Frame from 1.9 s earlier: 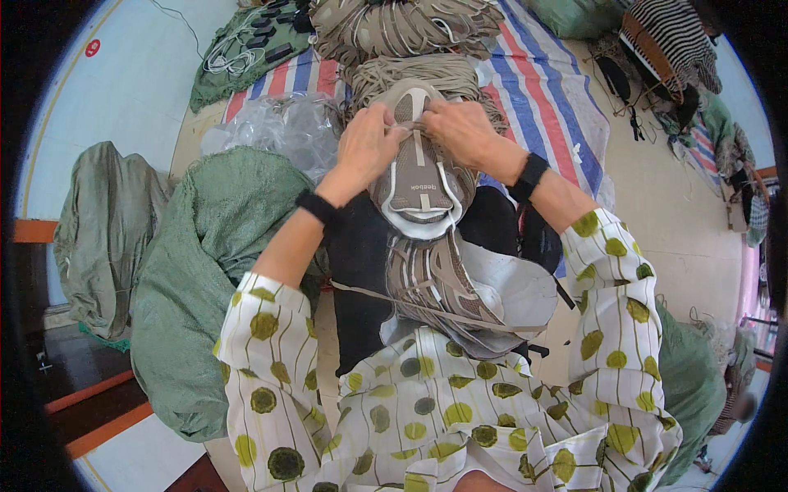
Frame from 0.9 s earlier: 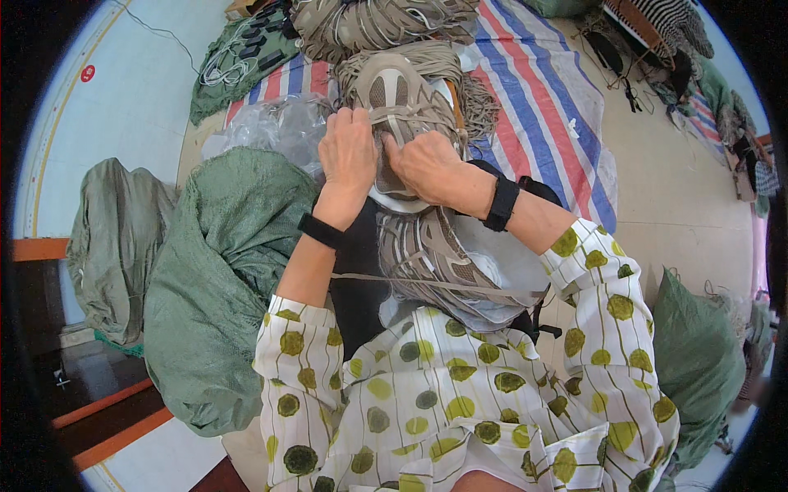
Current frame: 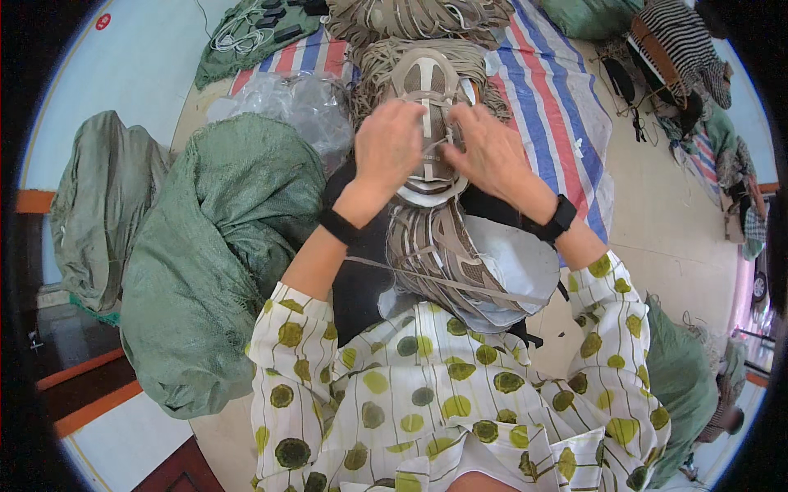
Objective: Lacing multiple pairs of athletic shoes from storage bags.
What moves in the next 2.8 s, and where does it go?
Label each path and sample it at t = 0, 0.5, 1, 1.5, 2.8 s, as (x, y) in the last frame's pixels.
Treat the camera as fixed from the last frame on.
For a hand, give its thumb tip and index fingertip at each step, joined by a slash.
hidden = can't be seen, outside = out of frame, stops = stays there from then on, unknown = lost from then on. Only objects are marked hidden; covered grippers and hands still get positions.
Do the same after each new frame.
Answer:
taupe flat shoelace: (430, 103) (435, 102) (445, 108) (430, 124) (425, 145)
left hand: (412, 127)/(418, 109) (430, 148)/(432, 137) (436, 126)/(431, 124) (424, 157)/(421, 146) (413, 287)/(418, 291)
right hand: (449, 148)/(453, 125) (461, 116)/(454, 107) (465, 122)/(449, 105) (443, 138)/(440, 134) (458, 124)/(455, 127)

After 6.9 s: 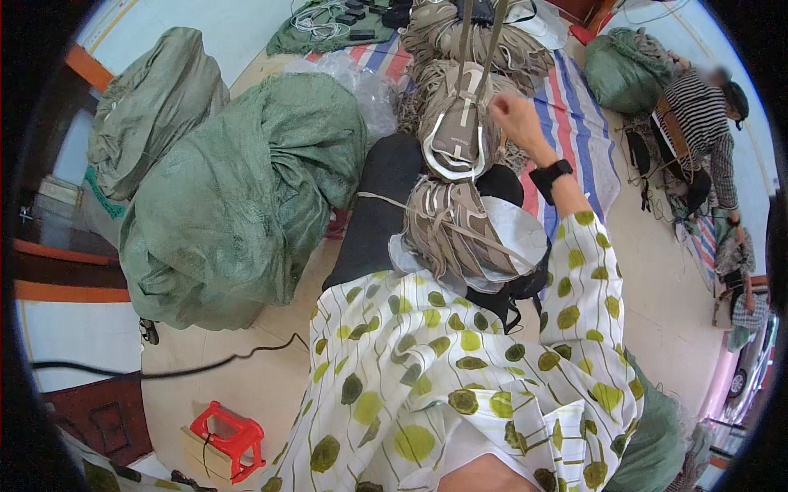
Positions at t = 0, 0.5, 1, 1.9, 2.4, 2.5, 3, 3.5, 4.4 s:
taupe flat shoelace: hidden (479, 86) (470, 100) (467, 115) (461, 95) (469, 93) (459, 111) (466, 115) (467, 119)
right hand: (494, 106)/(496, 105) (454, 126)/(446, 113) (514, 135)/(505, 135) (493, 135)/(496, 138) (586, 195)/(585, 171) (618, 241)/(623, 219) (623, 297)/(630, 288) (516, 140)/(511, 143) (491, 125)/(494, 121)

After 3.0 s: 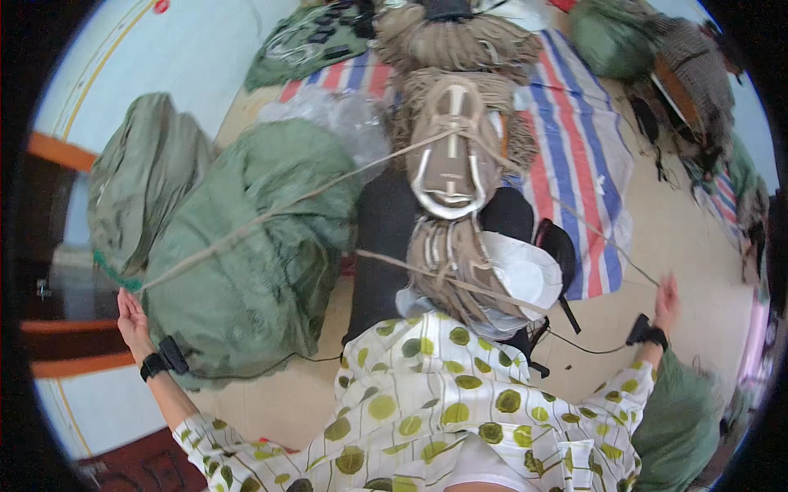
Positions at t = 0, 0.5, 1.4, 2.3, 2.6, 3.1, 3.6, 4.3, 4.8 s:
taupe sneaker upper: (452, 148) (452, 148) (464, 145) (460, 146) (466, 142) (467, 143) (465, 142) (463, 140) (456, 141)
taupe flat shoelace: (453, 128) (464, 128) (467, 131) (453, 125) (461, 128) (456, 123) (473, 125) (464, 131) (446, 117)
left hand: (126, 292)/(124, 283) (411, 134)/(414, 131) (442, 132)/(434, 137) (421, 134)/(417, 130) (432, 137)/(433, 130) (433, 134)/(439, 128) (461, 140)/(462, 128) (453, 211)/(445, 210) (394, 111)/(400, 128)
right hand: (667, 289)/(673, 277) (528, 145)/(523, 150) (495, 134)/(499, 127) (468, 154)/(470, 144) (466, 171)/(460, 158) (452, 145)/(458, 145) (487, 151)/(490, 134) (506, 174)/(502, 162) (473, 152)/(483, 130)

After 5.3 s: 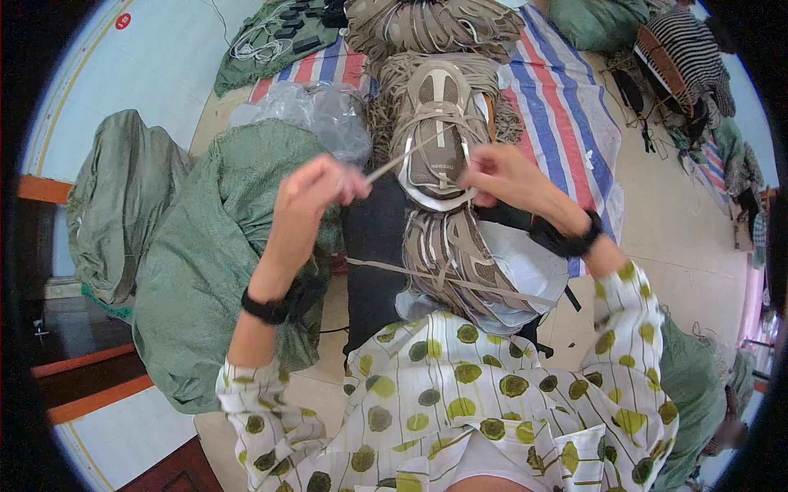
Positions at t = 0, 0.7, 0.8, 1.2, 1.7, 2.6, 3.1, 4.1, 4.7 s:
taupe flat shoelace: (438, 125) (423, 121) (425, 121) (452, 123) (451, 138) (436, 128) (442, 129) (450, 122) (437, 124)
left hand: (343, 178)/(345, 193) (277, 110)/(293, 125) (281, 131)/(293, 142) (345, 263)/(342, 265) (438, 115)/(463, 104) (357, 129)/(364, 117) (423, 123)/(424, 112) (431, 152)/(434, 141) (244, 227)/(247, 219)
right hand: (465, 179)/(477, 182) (432, 178)/(425, 172) (447, 178)/(440, 173) (595, 268)/(594, 266) (591, 275)/(593, 275) (577, 279)/(580, 277) (583, 283)/(586, 281) (495, 149)/(494, 144) (468, 140)/(484, 143)

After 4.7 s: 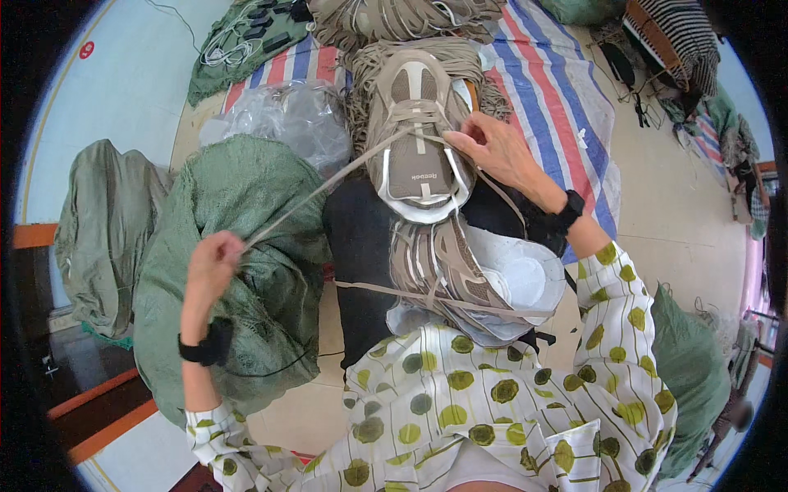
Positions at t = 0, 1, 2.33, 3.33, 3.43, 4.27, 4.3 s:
left hand: (228, 252)/(229, 243) (384, 144)/(382, 135) (160, 268)/(161, 252) (358, 140)/(360, 137) (362, 136)/(363, 135) (375, 129)/(370, 135) (381, 130)/(374, 134)
right hand: (451, 138)/(469, 139) (463, 154)/(470, 164) (591, 196)/(583, 194) (438, 129)/(455, 134) stops

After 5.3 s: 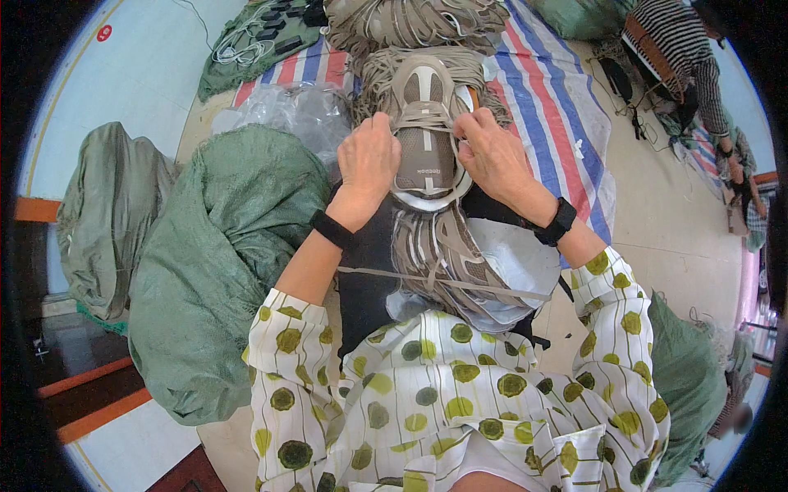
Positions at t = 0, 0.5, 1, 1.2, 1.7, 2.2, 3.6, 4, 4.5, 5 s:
left hand: (390, 141)/(386, 129) (393, 138)/(391, 129) (401, 137)/(406, 130) (413, 155)/(413, 147) (399, 118)/(393, 108) (399, 110)/(397, 98) (454, 206)/(454, 203) (451, 210)/(456, 204) (251, 204)/(258, 193) (212, 268)/(210, 261)
right hand: (465, 148)/(461, 132) (455, 140)/(455, 133) (436, 247)/(429, 240) (459, 231)/(452, 214) (486, 188)/(492, 188) (627, 211)/(631, 210) (456, 132)/(448, 126) (456, 129)/(446, 121) (460, 135)/(445, 120) (441, 135)/(447, 127)

